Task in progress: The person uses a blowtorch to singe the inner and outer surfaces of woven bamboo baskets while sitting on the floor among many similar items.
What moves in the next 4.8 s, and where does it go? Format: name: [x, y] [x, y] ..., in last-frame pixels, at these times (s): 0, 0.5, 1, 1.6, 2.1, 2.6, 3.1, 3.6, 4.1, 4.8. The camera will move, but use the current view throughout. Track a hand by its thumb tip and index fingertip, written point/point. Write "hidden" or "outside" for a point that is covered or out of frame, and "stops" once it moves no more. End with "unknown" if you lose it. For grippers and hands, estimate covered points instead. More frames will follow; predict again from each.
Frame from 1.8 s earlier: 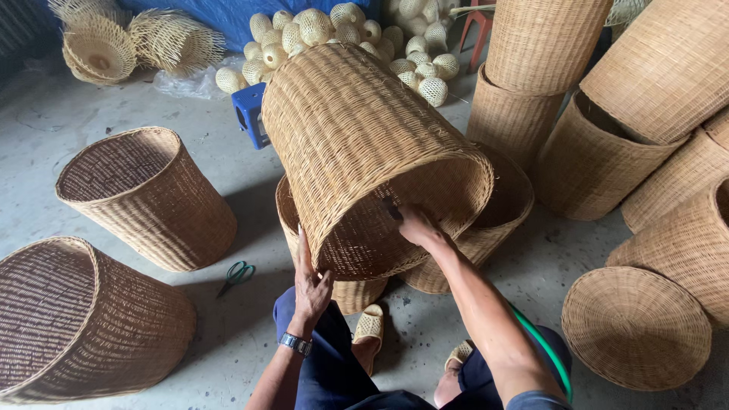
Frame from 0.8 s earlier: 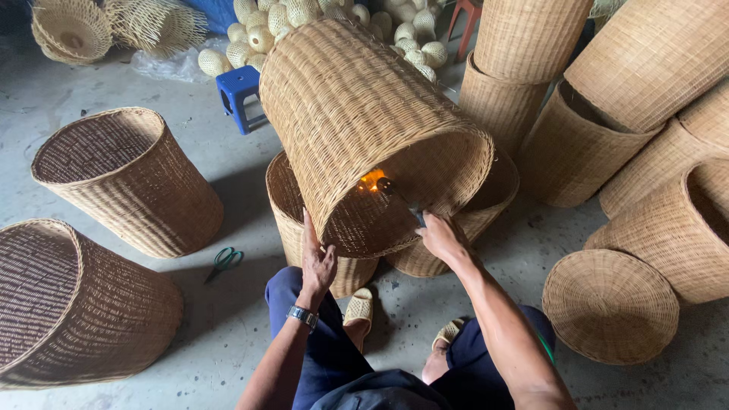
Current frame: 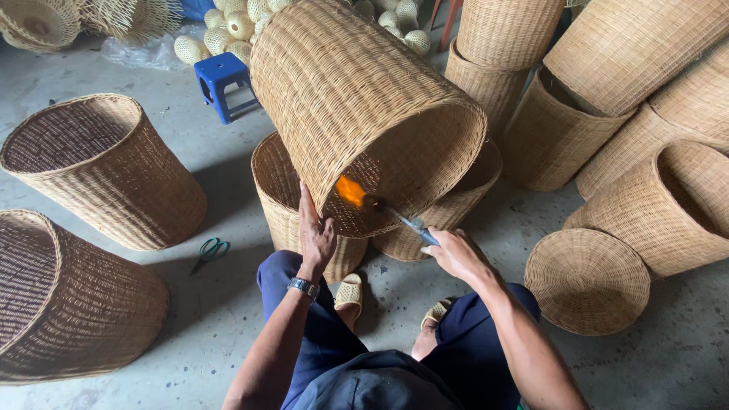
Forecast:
large woven bamboo basket: [364, 117] [368, 118] [371, 117] [404, 109] [354, 121] [370, 117] [363, 118] [359, 120] [353, 128] [353, 133]
gas blowtorch with green hose: [406, 221] [420, 250] [458, 243] [472, 251] [444, 244] [432, 240] [399, 203] [378, 179] [364, 167] [374, 190]
left hand: [327, 221]/[301, 183] [332, 223]/[303, 189] [338, 227]/[308, 196] [348, 197]/[325, 160] [276, 189]/[271, 169] [327, 210]/[305, 175] [322, 211]/[298, 179] [311, 219]/[288, 186] [302, 229]/[282, 198] [301, 235]/[280, 202]
right hand: [425, 248]/[434, 242] [449, 285]/[451, 267] [477, 281]/[485, 260] [485, 289]/[497, 279] [455, 293]/[463, 272] [452, 278]/[461, 260] [414, 227]/[423, 222] [403, 196]/[401, 182] [366, 174]/[373, 171] [350, 162]/[355, 158]

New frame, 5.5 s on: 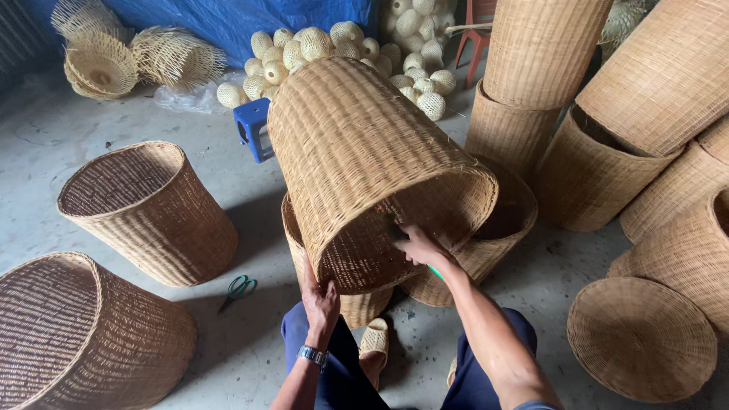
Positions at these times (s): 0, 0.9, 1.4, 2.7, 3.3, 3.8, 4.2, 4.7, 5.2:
large woven bamboo basket: [376, 177] [372, 169] [391, 164] [401, 163] [396, 175] [400, 170] stops
gas blowtorch with green hose: [395, 230] [431, 259] [473, 297] [468, 310] [490, 303] [489, 311] [502, 283] [466, 250] [433, 241]
left hand: [328, 285]/[303, 251] [340, 284]/[320, 259] [350, 270]/[323, 239] [328, 248]/[306, 212] [355, 280]/[320, 246] [362, 281]/[334, 243] stops
right hand: [395, 235]/[395, 229] [446, 292]/[450, 277] [484, 349]/[490, 324] [486, 358]/[495, 333] [505, 353]/[514, 331] [509, 361]/[520, 335] [508, 336]/[517, 321] [478, 292]/[483, 287] [448, 266]/[451, 262]

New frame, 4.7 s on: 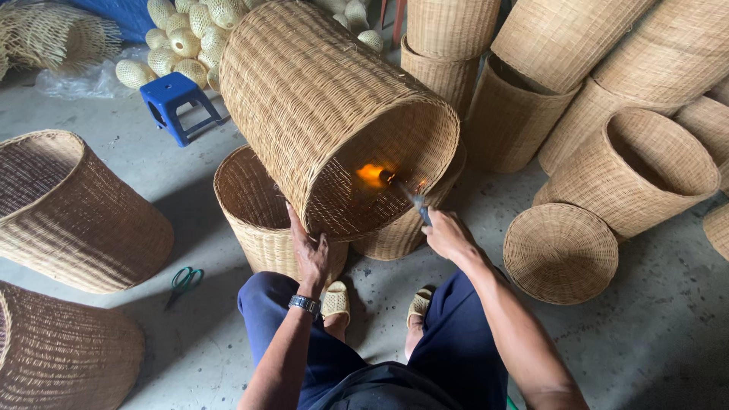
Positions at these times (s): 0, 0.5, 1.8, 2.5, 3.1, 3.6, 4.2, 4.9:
large woven bamboo basket: [337, 118] [336, 120] [327, 134] [331, 136] [340, 135] [340, 126] [334, 124] [326, 117]
gas blowtorch with green hose: [411, 196] [381, 193] [344, 159] [348, 149] [346, 147] [357, 115] [309, 140] [420, 198]
left hand: [322, 236]/[286, 207] [322, 237]/[286, 208] [305, 245]/[292, 229] [304, 236]/[285, 218] [287, 228]/[278, 211] [275, 208]/[269, 191] [270, 206]/[267, 191] [282, 208]/[256, 177]
right hand: [427, 232]/[431, 226] [398, 214]/[400, 210] [343, 165]/[344, 161] [334, 149]/[339, 140] [335, 146]/[337, 150] [357, 121]/[358, 114] [313, 148]/[310, 131] [437, 239]/[443, 220]

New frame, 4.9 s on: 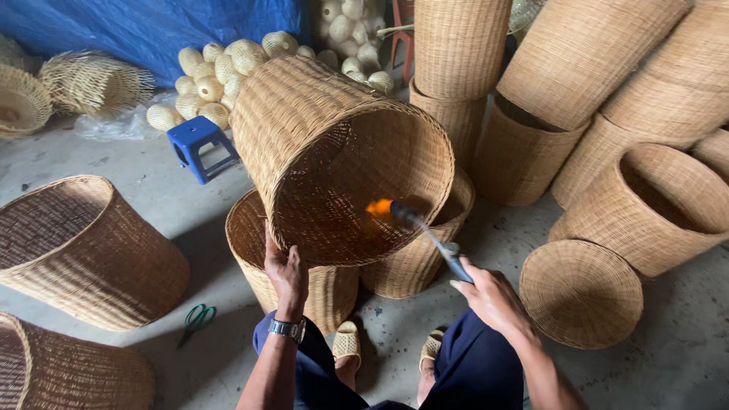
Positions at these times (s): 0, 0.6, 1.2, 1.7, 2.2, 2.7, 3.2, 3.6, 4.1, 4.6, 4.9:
large woven bamboo basket: [341, 159] [352, 171] [309, 172] [312, 169] [303, 168] [313, 168] [312, 170] [312, 164] stops
gas blowtorch with green hose: [435, 239] [433, 252] [488, 256] [449, 248] [461, 258] [476, 272] [467, 277] [458, 274] [433, 293] [398, 307] [374, 313]
left hand: [296, 248]/[271, 218] [282, 240]/[262, 214] [235, 253]/[226, 246] [241, 262]/[226, 247] [237, 257]/[213, 249] [250, 266]/[252, 263] [270, 275]/[257, 264] [269, 269]/[258, 261] [240, 296]/[215, 292] [186, 348]/[162, 349] [183, 360]/[161, 361]
right hand: [453, 283]/[459, 262] [471, 322]/[471, 279] [526, 346]/[528, 308] [491, 332]/[494, 292] [488, 337]/[493, 301] [495, 337]/[500, 303] [486, 327]/[494, 297] [474, 332]/[478, 304] [453, 346]/[459, 318] [428, 352]/[429, 324] [407, 360]/[406, 331]

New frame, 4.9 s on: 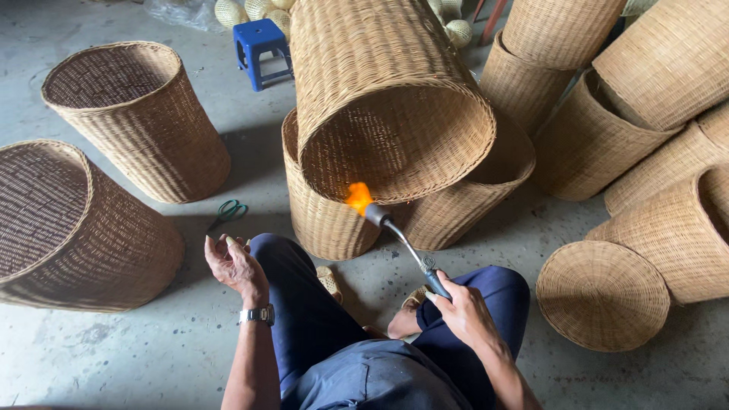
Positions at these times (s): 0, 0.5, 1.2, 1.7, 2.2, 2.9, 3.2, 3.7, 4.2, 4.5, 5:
gas blowtorch with green hose: [410, 247] [375, 247] [364, 218] [465, 173] [447, 169] [445, 179] [384, 226] [563, 189] [597, 193] [644, 208] [623, 247]
left hand: [229, 239]/[210, 235] [231, 246]/[213, 242] [239, 241]/[224, 233] [261, 230]/[246, 221] [276, 230]/[259, 221] [289, 229]/[272, 219] [281, 232]/[264, 223] [299, 237]/[281, 225] [430, 198]/[417, 175] [477, 113]/[439, 107] [474, 80]/[449, 71]
right hand: [431, 295]/[435, 272] [409, 298]/[410, 268] [401, 280]/[403, 247] [466, 245]/[483, 218] [451, 246]/[466, 213] [462, 252]/[475, 217] [413, 277]/[419, 245] [569, 258]/[580, 227] [590, 251]/[592, 232] [622, 264]/[630, 244] [606, 298]/[615, 281]

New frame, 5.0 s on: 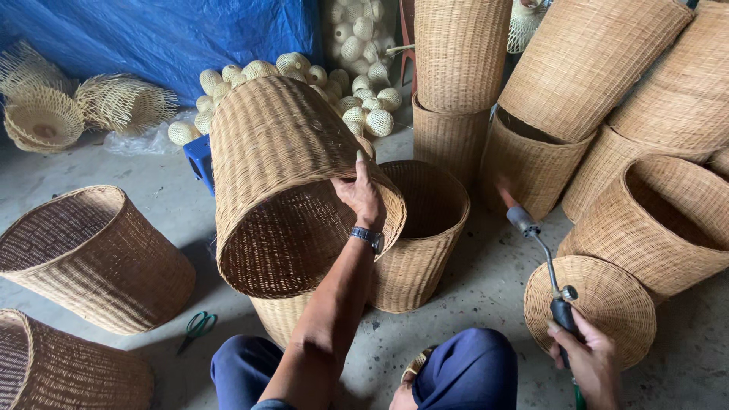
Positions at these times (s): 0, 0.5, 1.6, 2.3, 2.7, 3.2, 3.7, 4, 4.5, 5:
large woven bamboo basket: [303, 184] [296, 161] [386, 167] [365, 170] [324, 167] [333, 163] [331, 157] [324, 166] [331, 170] [317, 164]
gas blowtorch with green hose: [551, 271] [551, 287] [470, 234] [399, 258] [453, 236] [374, 261] [371, 248] [403, 217] [389, 253] [409, 247]
left hand: [358, 157]/[339, 151] [330, 93]/[324, 80] [325, 216]/[332, 223] [280, 235]/[281, 236] [245, 220]/[246, 229] [258, 228]/[264, 232] [266, 235]/[273, 243] [239, 226]/[248, 238] [247, 216]/[250, 214] [232, 214]/[237, 220]
right hand: [551, 328]/[557, 307] [553, 350]/[555, 330] [489, 312]/[503, 280] [427, 318]/[438, 287] [467, 317]/[481, 284] [409, 319]/[417, 291] [396, 308]/[406, 281] [411, 287]/[420, 263] [422, 313]/[434, 286] [420, 314]/[429, 287]

